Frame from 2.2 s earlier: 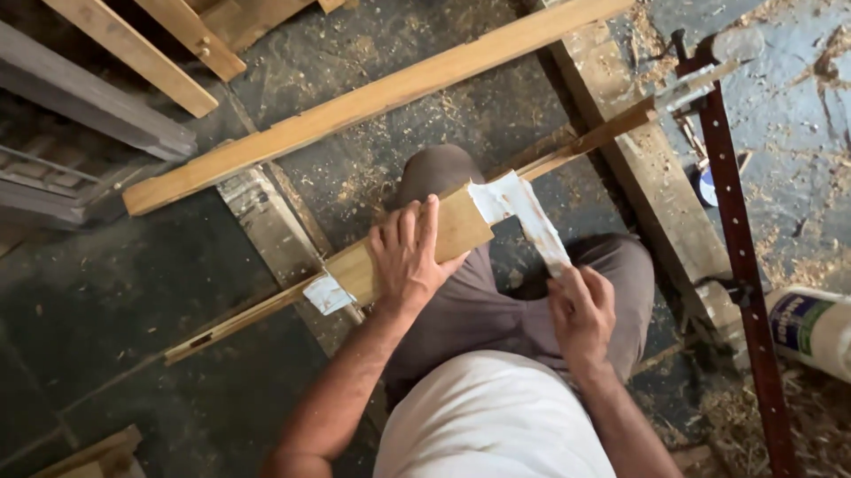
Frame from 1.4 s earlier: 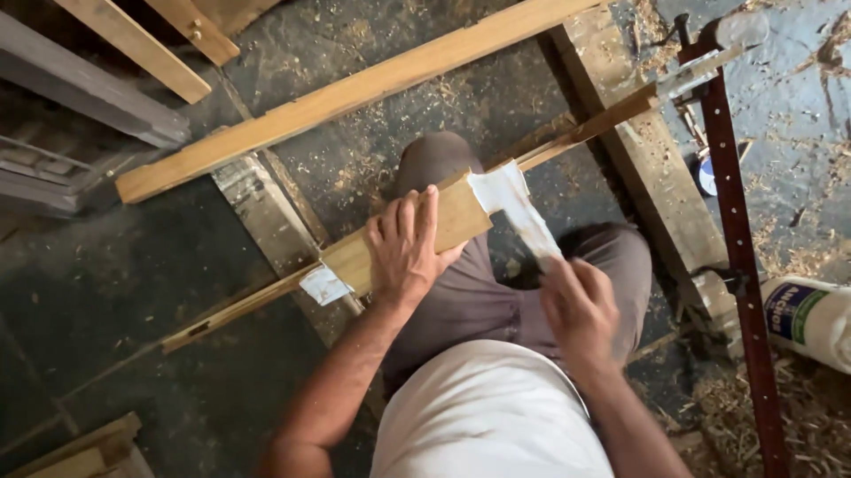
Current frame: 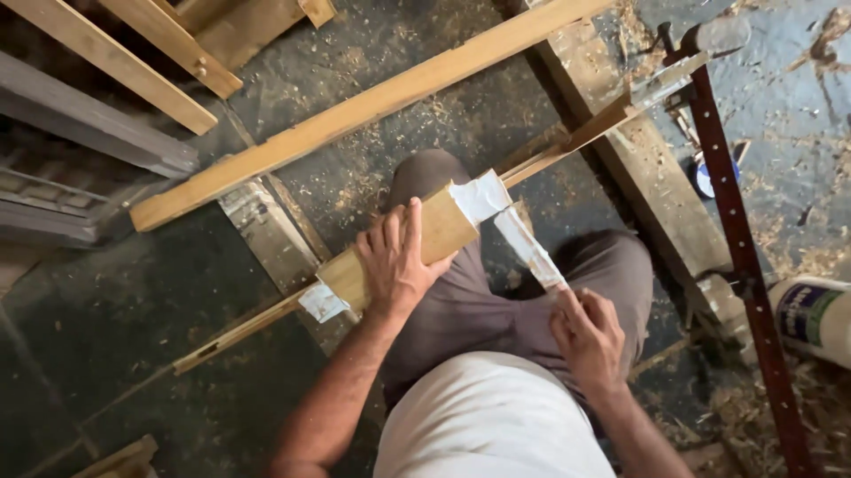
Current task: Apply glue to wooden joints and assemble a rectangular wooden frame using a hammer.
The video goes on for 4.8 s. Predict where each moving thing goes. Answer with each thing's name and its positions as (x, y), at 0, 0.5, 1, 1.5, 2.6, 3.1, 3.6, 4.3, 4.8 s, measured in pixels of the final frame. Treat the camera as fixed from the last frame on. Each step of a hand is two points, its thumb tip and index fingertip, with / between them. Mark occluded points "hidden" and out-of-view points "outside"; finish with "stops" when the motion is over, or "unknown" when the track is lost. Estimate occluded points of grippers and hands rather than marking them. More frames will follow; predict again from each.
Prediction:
short wooden rail with tenons: (400, 246) (399, 252) (402, 261) (396, 281) (405, 256) (403, 254) (402, 235) (413, 222) (407, 241)
flat wooden glue spreader stick: (531, 252) (523, 238) (570, 271) (531, 249) (491, 269) (500, 277) (489, 252) (558, 270) (529, 225)
left hand: (453, 252)/(413, 197) (454, 255)/(413, 202) (440, 265)/(404, 218) (440, 266)/(421, 243) (429, 259)/(413, 235) (430, 253)/(411, 234) (433, 242)/(406, 213) (454, 237)/(426, 170) (434, 251)/(414, 190)
right hand: (555, 308)/(557, 286) (545, 301)/(552, 273) (592, 332)/(598, 301) (558, 310)/(558, 287) (542, 324)/(533, 301) (540, 338)/(530, 314) (530, 300)/(527, 274) (592, 314)/(585, 299) (542, 282)/(545, 257)

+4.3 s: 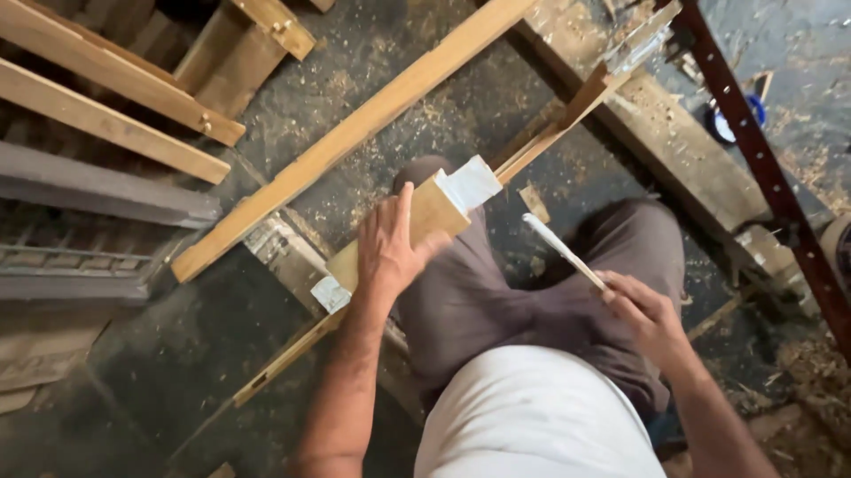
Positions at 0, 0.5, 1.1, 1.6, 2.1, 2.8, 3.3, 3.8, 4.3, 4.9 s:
short wooden rail with tenons: (403, 234) (404, 252) (397, 257) (394, 257) (392, 255) (381, 249) (367, 213) (356, 212) (365, 225) (385, 219)
flat wooden glue spreader stick: (566, 254) (523, 216) (504, 223) (497, 203) (486, 192) (662, 232) outside outside outside outside
left hand: (448, 241)/(406, 181) (430, 257)/(403, 199) (419, 259)/(399, 204) (417, 259)/(397, 204) (414, 259)/(396, 203) (392, 230)/(374, 229) (351, 217)/(345, 203) (342, 213)/(330, 187) (364, 239)/(339, 192) (395, 241)/(360, 180)
right hand: (608, 295)/(600, 279) (545, 272)/(544, 246) (536, 270)/(536, 248) (530, 257)/(530, 236) (522, 250)/(518, 231) (680, 288)/(681, 272) outside outside outside outside

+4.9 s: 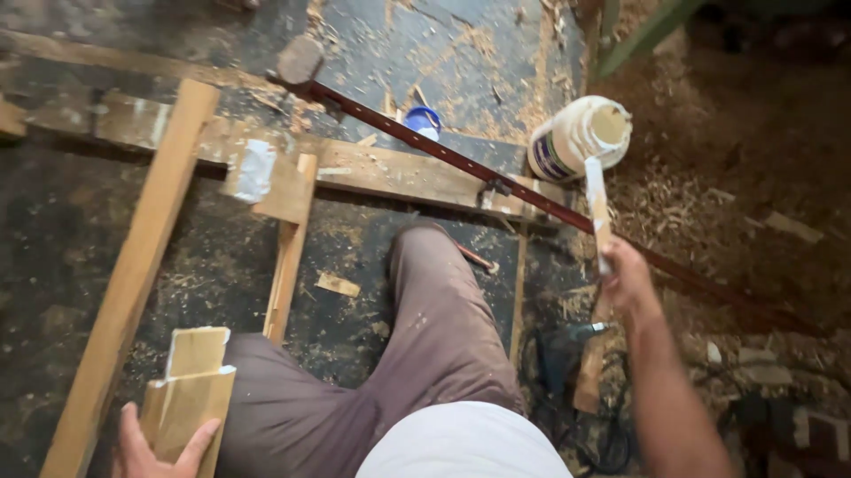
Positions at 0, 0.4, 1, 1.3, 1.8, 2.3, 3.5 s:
short wooden rail with tenons: (186, 418) (170, 442) (170, 455) (166, 458) (166, 455) (168, 451) (171, 462)
flat wooden glue spreader stick: (600, 215) (416, 287) (206, 398) (199, 386) (174, 405) (191, 386) (230, 363)
right hand: (608, 249)/(605, 235) (475, 308)/(462, 302) (305, 356)/(284, 342) (311, 350)/(291, 333) (291, 355)/(266, 346) (303, 345)/(282, 336) (313, 335)/(301, 315)

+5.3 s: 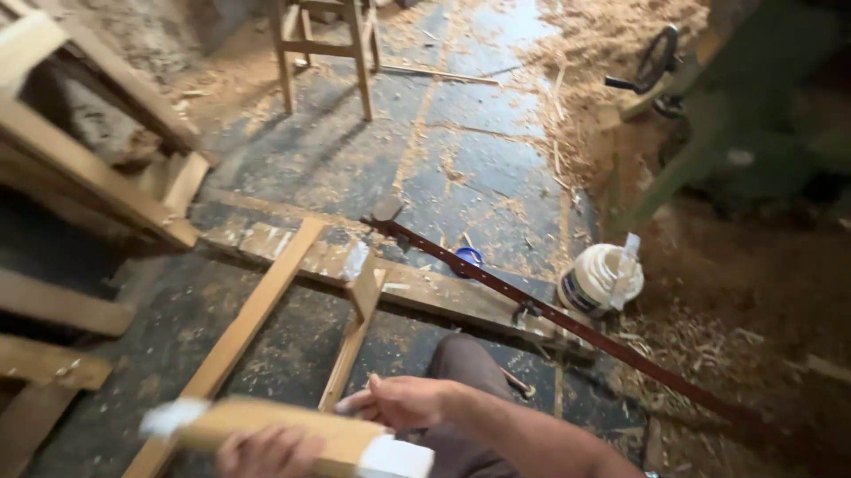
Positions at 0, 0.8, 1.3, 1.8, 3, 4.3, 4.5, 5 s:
short wooden rail with tenons: (286, 436) (219, 452) outside outside outside outside outside outside
left hand: (317, 451)/(321, 436) outside/(177, 463) outside outside outside outside outside outside
right hand: (370, 379)/(340, 408) (255, 457)/(228, 477) (289, 459)/(281, 475) (343, 405)/(336, 424) outside outside outside outside

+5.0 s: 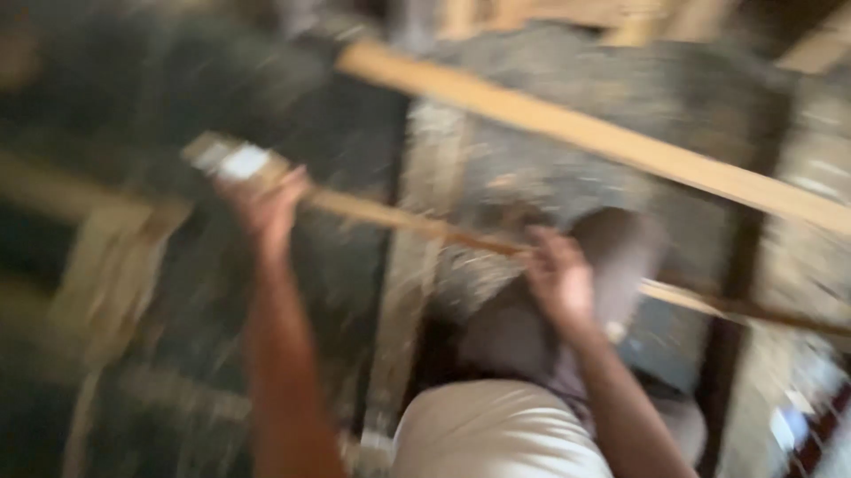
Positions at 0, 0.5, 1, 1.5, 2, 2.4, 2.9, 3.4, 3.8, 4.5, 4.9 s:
short wooden rail with tenons: (250, 169) (249, 189) (258, 178) (257, 187) (266, 178) (269, 177) stops
left hand: (301, 175)/(242, 159) (294, 202)/(232, 188) (306, 194)/(239, 177) (307, 199)/(237, 186) (311, 185)/(251, 175) (310, 181)/(249, 170) (290, 201)/(268, 197) (276, 201)/(300, 197) (314, 205)/(293, 206) (215, 203)/(206, 181) (231, 192)/(222, 159)
right hand: (526, 257)/(535, 230) (539, 271)/(554, 242) (538, 276)/(552, 246) (538, 274)/(553, 244) (535, 263)/(542, 239) (530, 254)/(539, 230) (579, 274)/(578, 268) (569, 277)/(576, 259) (564, 270)/(571, 252) stops

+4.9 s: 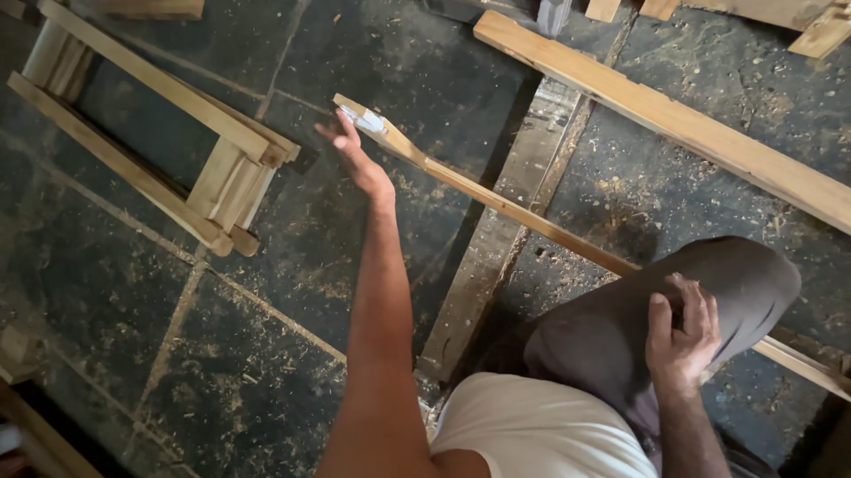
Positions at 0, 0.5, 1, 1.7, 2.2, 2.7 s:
left hand: (337, 142)/(335, 110) (370, 139)/(325, 120) (433, 213)/(429, 207) (520, 227)/(514, 230) (548, 256)/(561, 250) (554, 252)/(548, 255)
right hand: (660, 296)/(673, 282) (658, 295)/(672, 281) (658, 298)/(671, 286) (701, 461)/(701, 465) outside outside

